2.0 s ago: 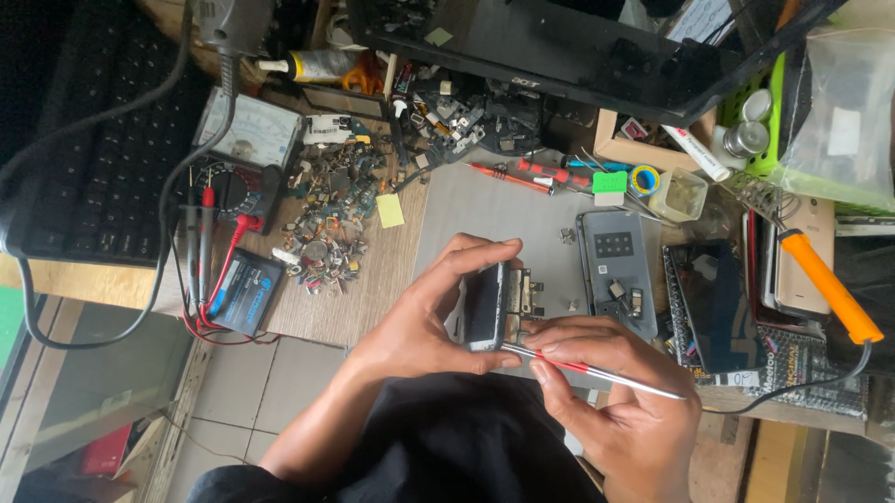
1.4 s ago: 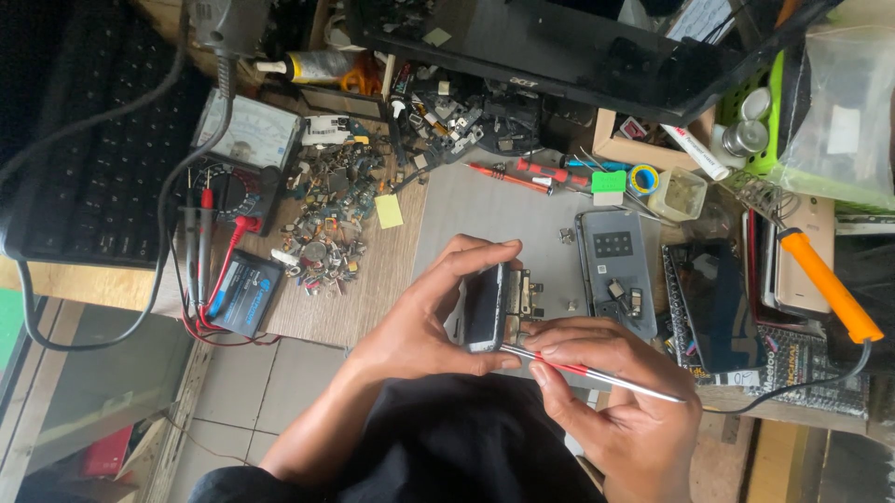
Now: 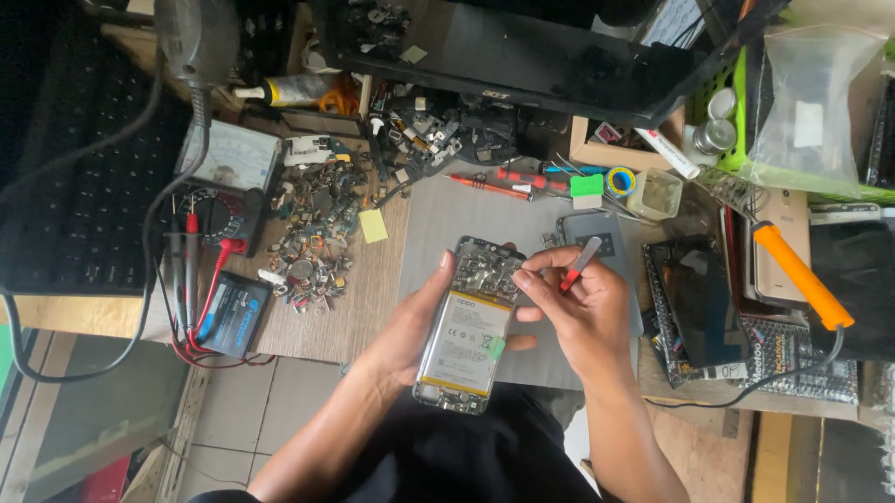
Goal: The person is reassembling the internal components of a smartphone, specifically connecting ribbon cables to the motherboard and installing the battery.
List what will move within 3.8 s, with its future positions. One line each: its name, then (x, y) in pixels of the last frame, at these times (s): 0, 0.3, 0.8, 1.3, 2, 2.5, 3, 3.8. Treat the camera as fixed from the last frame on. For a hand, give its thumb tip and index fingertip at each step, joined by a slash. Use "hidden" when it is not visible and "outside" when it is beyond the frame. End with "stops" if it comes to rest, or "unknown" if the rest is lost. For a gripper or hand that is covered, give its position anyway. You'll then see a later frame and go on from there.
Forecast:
opened smartphone body: (470, 326) (471, 329) (478, 335) (484, 349) (492, 335) (500, 339) (503, 343) (508, 349)
red-grip metal tweezers: (575, 271) (579, 287) (588, 303) (604, 318) (613, 345) (621, 359) (636, 375) (639, 383)
white phone battery with yellow edges: (466, 342) (467, 347) (473, 358) (479, 372) (482, 347) (486, 357) (485, 363) hidden
phone motherboard: (487, 271) (486, 282) (486, 303) (495, 301) (498, 316) (502, 330) (504, 350) (505, 357)
left hand: (473, 238)/(507, 263) (466, 250)/(513, 266) (463, 266)/(497, 273) (525, 361)/(531, 319) (516, 356)/(519, 329) (523, 361)/(523, 340) (522, 367)/(514, 371) (525, 376)/(516, 373)
right hand: (513, 277)/(523, 270) (514, 290)/(523, 284) (520, 305)/(526, 299) (527, 304)/(536, 293) (533, 322)/(544, 310) (542, 337)/(550, 332) (540, 363)/(558, 347) (544, 371)/(566, 357)

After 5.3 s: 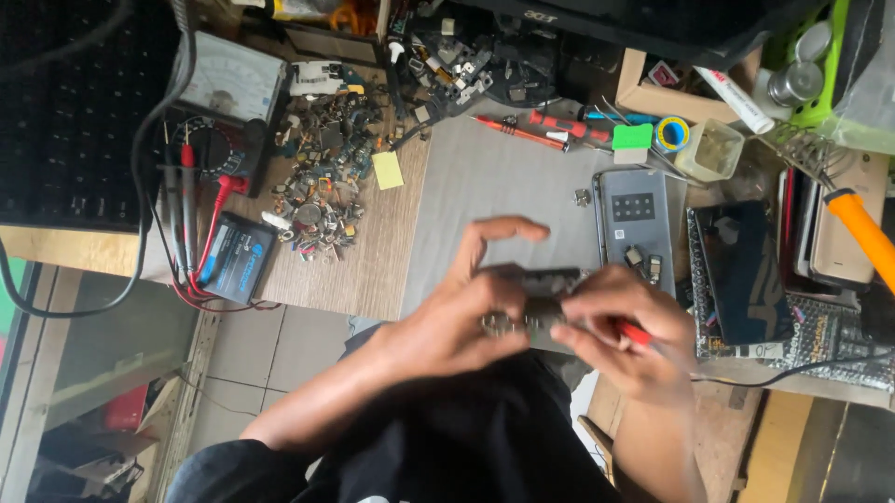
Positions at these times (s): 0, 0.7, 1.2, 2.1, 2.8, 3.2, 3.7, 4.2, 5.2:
opened smartphone body: (531, 291) (515, 260) (529, 248) (495, 290) (497, 310) (477, 265) (460, 266) (462, 267) (465, 253)
red-grip metal tweezers: (643, 340) (592, 298) (589, 270) (593, 285) (593, 303) (552, 301) (545, 282) (550, 289) (559, 306)
white phone battery with yellow edges: hidden (499, 303) (504, 296) (489, 310) (490, 332) (476, 285) (487, 290) (576, 293) (532, 304)
phone motherboard: (520, 323) (515, 278) (526, 269) (507, 244) (508, 268) (474, 220) (457, 218) (472, 225) (473, 219)
left hand: (537, 325)/(514, 312) (508, 284)/(510, 262) (514, 278)/(524, 239) (521, 281)/(505, 225) (515, 299)/(505, 252) (487, 255)/(468, 200) (461, 265)/(453, 191) (479, 266)/(448, 186) (501, 299)/(491, 282)
right hand: (556, 336)/(573, 312) (539, 269)/(538, 256) (533, 261)/(541, 251) (538, 269)/(555, 239) (531, 295)/(555, 265) (506, 282)/(528, 296) (494, 310)/(519, 291) (585, 284)/(572, 256) (501, 334)/(523, 319)

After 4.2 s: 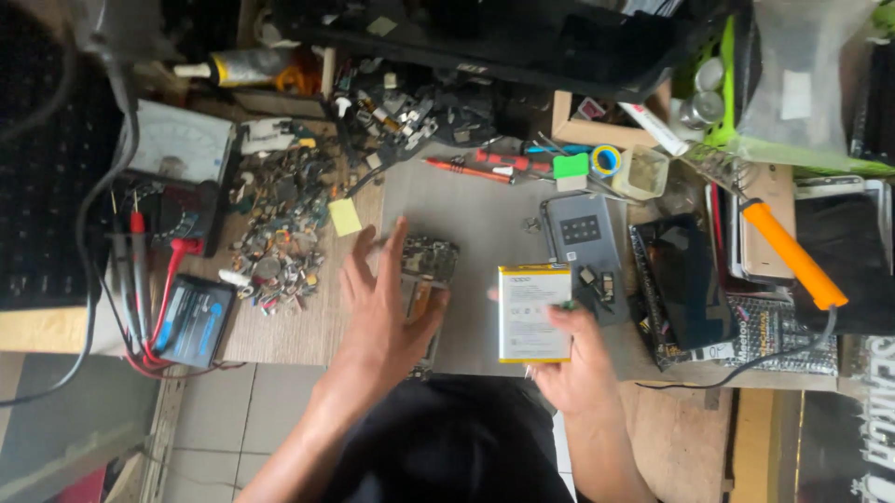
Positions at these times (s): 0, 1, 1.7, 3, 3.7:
opened smartphone body: (422, 300) (424, 286) (424, 286) (427, 278) (423, 294)
red-grip metal tweezers: (509, 313) (518, 329) (498, 338) (542, 306) (529, 289)
white phone battery with yellow edges: (534, 314) (492, 330) (468, 353) (504, 339) (494, 327)
left hand: (439, 298)/(400, 225) (461, 329)/(450, 313) (436, 350)/(434, 320) (448, 318)/(393, 220) (426, 286)/(408, 235)
right hand: (541, 304)/(527, 279) (465, 363)/(485, 345) (459, 367)/(484, 364) (520, 334)/(523, 287) (501, 319)/(500, 268)

